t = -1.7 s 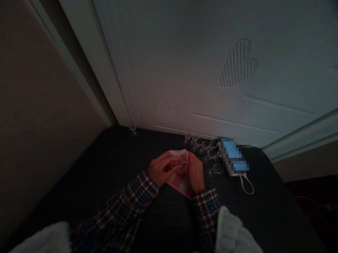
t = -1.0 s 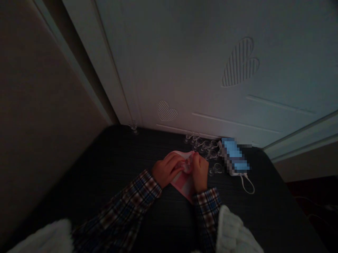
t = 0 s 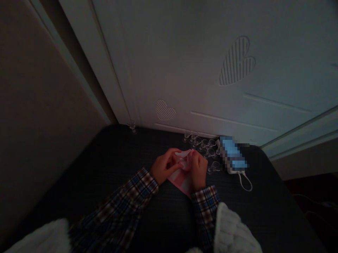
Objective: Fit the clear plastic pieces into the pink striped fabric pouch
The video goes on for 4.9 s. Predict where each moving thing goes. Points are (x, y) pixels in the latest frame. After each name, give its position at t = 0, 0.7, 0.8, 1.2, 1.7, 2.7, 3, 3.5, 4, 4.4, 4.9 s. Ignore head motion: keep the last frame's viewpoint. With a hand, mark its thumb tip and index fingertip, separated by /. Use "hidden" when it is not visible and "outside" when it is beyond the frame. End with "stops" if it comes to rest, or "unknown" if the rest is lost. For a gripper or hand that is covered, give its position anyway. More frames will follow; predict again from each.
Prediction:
left hand: (183, 166)/(182, 155) (175, 157)/(173, 154) (175, 157)/(173, 154) (175, 158)/(173, 158) (175, 158)/(173, 157) (178, 161)/(178, 159) (179, 164)/(178, 159) (178, 162)/(177, 161) (182, 169)/(178, 157) (181, 164)/(177, 158) (180, 162)/(176, 163)

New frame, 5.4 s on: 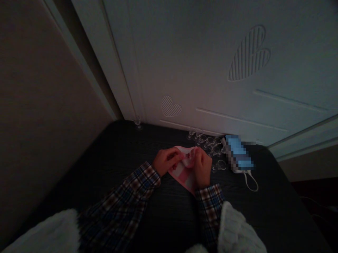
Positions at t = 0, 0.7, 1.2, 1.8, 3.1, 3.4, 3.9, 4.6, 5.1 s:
pink striped fabric pouch: (185, 169) (185, 167) (185, 162) (183, 161) stops
clear plastic piece: (187, 155) (185, 152) (183, 149) stops
left hand: (184, 156)/(182, 161) (185, 156)/(184, 152) (181, 155)/(181, 147) (181, 152)/(181, 146) (180, 151)/(181, 145) (180, 152)/(182, 146) (175, 147)/(177, 155) (178, 151)/(179, 150) (177, 148)/(179, 147)
right hand: (198, 150)/(194, 161) (197, 149)/(195, 149) (194, 151)/(193, 150) (193, 150)/(191, 148) (193, 150)/(192, 154) (195, 149)/(194, 154) (190, 152)/(191, 157) (193, 150)/(192, 154) (190, 151)/(191, 155)

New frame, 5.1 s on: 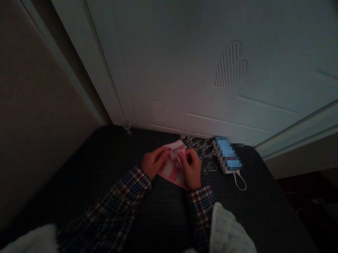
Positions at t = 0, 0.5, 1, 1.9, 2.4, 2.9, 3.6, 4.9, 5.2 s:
left hand: (168, 152)/(171, 151) (170, 155)/(173, 147) (171, 156)/(173, 153) (176, 163)/(172, 162) (172, 156)/(172, 153) (174, 160)/(175, 152) (174, 158)/(173, 148) (169, 153)/(171, 157) (172, 156)/(172, 150)

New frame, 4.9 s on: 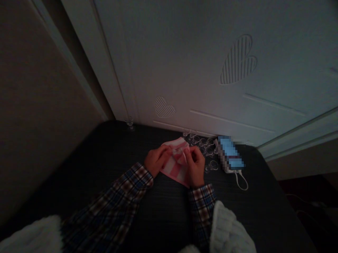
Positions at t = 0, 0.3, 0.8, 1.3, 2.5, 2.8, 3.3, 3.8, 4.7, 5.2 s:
left hand: (171, 150)/(173, 154) (174, 153)/(174, 147) (174, 153)/(173, 157) (175, 154)/(175, 146) (178, 160)/(174, 154) (181, 163)/(174, 158) (174, 154)/(175, 149) (174, 154)/(172, 151) (174, 153)/(172, 152) (172, 153)/(173, 151)

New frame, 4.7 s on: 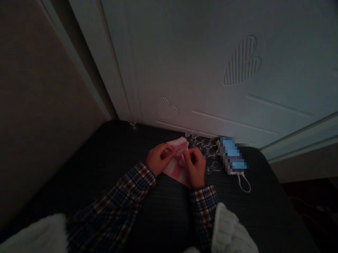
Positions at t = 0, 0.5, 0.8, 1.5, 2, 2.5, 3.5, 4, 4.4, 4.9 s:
left hand: (175, 154)/(173, 152) (173, 154)/(174, 152) (171, 155)/(175, 152) (178, 158)/(175, 154) (178, 157)/(176, 150) (178, 158)/(178, 149) (177, 156)/(178, 148) (175, 153)/(175, 150) (179, 156)/(175, 154) (180, 160)/(179, 152)
right hand: (186, 153)/(185, 158) (186, 153)/(186, 158) (185, 153)/(185, 158) (185, 153)/(184, 158) (186, 152)/(185, 157) (193, 150)/(189, 154) stops

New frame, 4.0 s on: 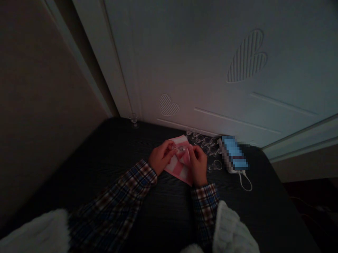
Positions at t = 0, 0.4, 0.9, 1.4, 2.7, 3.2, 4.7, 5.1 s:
left hand: (176, 151)/(176, 148) (180, 154)/(176, 152) (181, 158)/(180, 150) (179, 153)/(178, 149) (173, 146)/(173, 145) (173, 146)/(174, 146) (178, 152)/(179, 145) (177, 150)/(178, 146)

